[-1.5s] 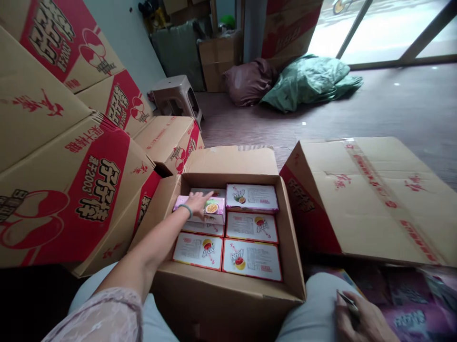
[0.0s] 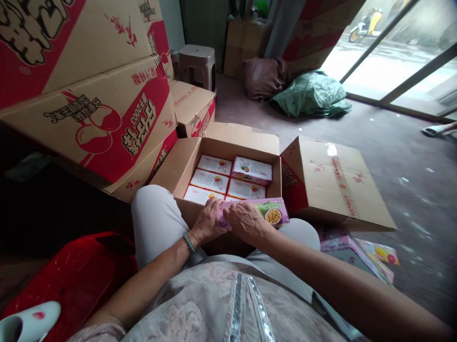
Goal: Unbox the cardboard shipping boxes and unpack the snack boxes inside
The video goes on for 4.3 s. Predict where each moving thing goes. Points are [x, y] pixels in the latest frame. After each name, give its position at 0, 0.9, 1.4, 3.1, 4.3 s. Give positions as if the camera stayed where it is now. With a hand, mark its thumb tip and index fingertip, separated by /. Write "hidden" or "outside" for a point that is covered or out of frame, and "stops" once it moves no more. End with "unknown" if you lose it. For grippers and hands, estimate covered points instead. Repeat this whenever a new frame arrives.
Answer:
pink passion fruit snack box: [255, 213] [241, 211] [381, 245] [360, 270] [360, 270]
pink passion fruit snack box: [252, 170] [252, 170] [252, 170] [256, 171] [248, 215]
right hand: [233, 215]/[230, 217] [265, 223]/[267, 206] [387, 261]/[416, 251] [301, 211]/[303, 208] [252, 217]/[249, 219]

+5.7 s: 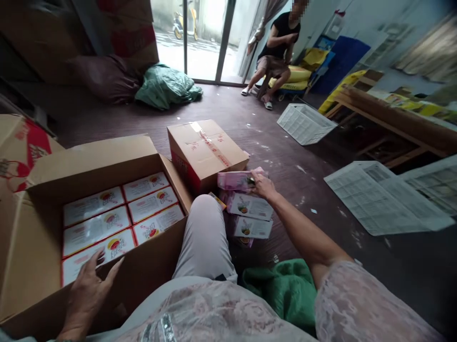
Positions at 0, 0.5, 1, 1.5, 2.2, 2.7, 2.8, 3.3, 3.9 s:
pink passion fruit snack box: [239, 181] [249, 173] [249, 173] hidden hidden hidden hidden hidden hidden
red and white snack box: [96, 229] [96, 229] [96, 229] [107, 228] [102, 220] [107, 217] [104, 220] [104, 224] [134, 230]
small utility knife: [251, 181] [229, 171] [153, 173] [164, 174] [159, 174] [164, 171] [162, 170] [151, 174] hidden
left hand: [119, 260]/[107, 247] [135, 258]/[132, 250] [114, 237]/[115, 249] [97, 222]/[70, 240] [89, 214]/[61, 227] [125, 190]/[107, 193] [126, 192]/[104, 197] [91, 242]/[46, 232] [108, 281]/[69, 268]
right hand: [251, 190]/[253, 171] [222, 174]/[224, 169] [144, 177]/[147, 174] [156, 174]/[160, 176] [153, 173]/[154, 175] [161, 172]/[161, 164] [164, 175]/[162, 164] [153, 178]/[153, 181] [91, 271]/[94, 271]

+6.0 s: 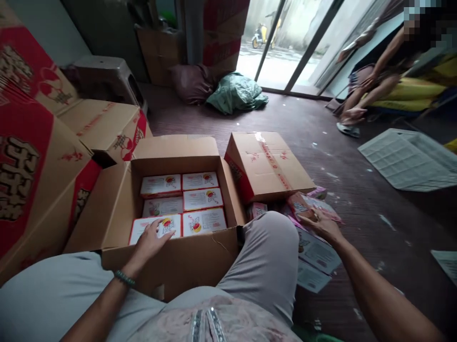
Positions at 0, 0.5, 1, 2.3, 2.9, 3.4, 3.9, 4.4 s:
red and white snack box: [301, 207] [328, 209] [328, 209] [328, 209] [328, 209] [328, 209] hidden hidden
red and white snack box: [203, 199] [203, 199] [205, 198] [187, 226] [186, 229] [253, 188] [317, 210] [297, 192]
right hand: [302, 216]/[305, 212] [234, 178]/[233, 175] [229, 177]/[228, 174] [174, 237]/[177, 237] [211, 224]/[203, 204] [278, 199]/[278, 175] [298, 201]/[301, 198] [227, 178]/[229, 177]

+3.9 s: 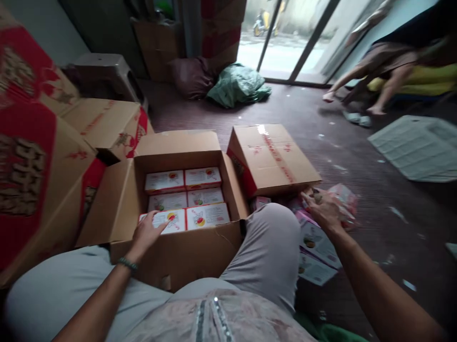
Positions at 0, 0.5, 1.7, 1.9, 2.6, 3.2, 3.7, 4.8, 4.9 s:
red and white snack box: [319, 202] [298, 184] hidden hidden hidden hidden hidden hidden hidden
red and white snack box: [208, 217] [208, 217] [205, 232] [198, 237] [196, 233] [201, 231] [220, 198] hidden hidden
small utility knife: hidden [234, 172] [232, 180] hidden hidden hidden hidden [221, 184] [221, 185]
left hand: [165, 220]/[158, 213] [202, 196]/[192, 197] [179, 252]/[180, 225] [183, 255]/[173, 227] [188, 249]/[169, 226] [185, 249]/[169, 227] unknown
right hand: [300, 193]/[303, 191] [227, 173]/[229, 171] [234, 185]/[227, 181] [213, 212]/[211, 214] [194, 232]/[195, 235] [237, 217]/[236, 211] [247, 203]/[247, 189] [215, 184]/[217, 184] [215, 186]/[216, 185]

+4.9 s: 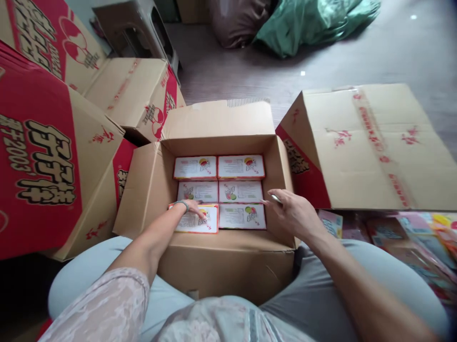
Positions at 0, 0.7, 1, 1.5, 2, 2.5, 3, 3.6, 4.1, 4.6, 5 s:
red and white snack box: [196, 219] [218, 335] [201, 324] outside [208, 334] [194, 312] outside hidden hidden hidden hidden
red and white snack box: [196, 167] [196, 167] [196, 167] [196, 167] [196, 167] [196, 167] [196, 167] [196, 167] [196, 167] [193, 188] [197, 189]
small utility knife: [276, 199] hidden hidden hidden hidden hidden hidden outside [290, 183] [288, 182] [292, 174]
left hand: [204, 220]/[202, 203] [230, 299]/[229, 248] [200, 314]/[185, 261] [193, 301]/[180, 274] [195, 306]/[181, 277] [199, 293]/[182, 264] unknown
right hand: [267, 200]/[267, 195] [274, 268]/[261, 236] [250, 271]/[245, 261] [188, 318]/[188, 304] [298, 307]/[288, 293] [243, 314]/[234, 272] outside outside [280, 180]/[278, 181] [279, 180]/[276, 177] [289, 177]/[288, 164]

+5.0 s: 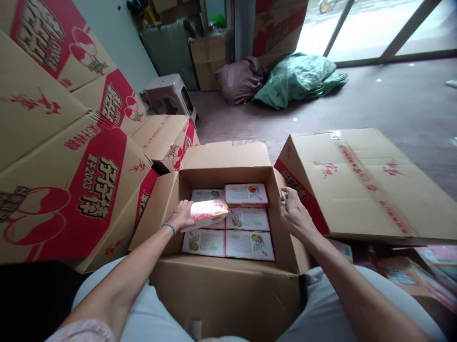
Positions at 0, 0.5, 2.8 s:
red and white snack box: [206, 213] [223, 278] outside
left hand: [193, 219]/[194, 208] [208, 311]/[196, 265] [205, 255]/[203, 240]
right hand: [281, 199]/[280, 189] [250, 278]/[245, 270] outside

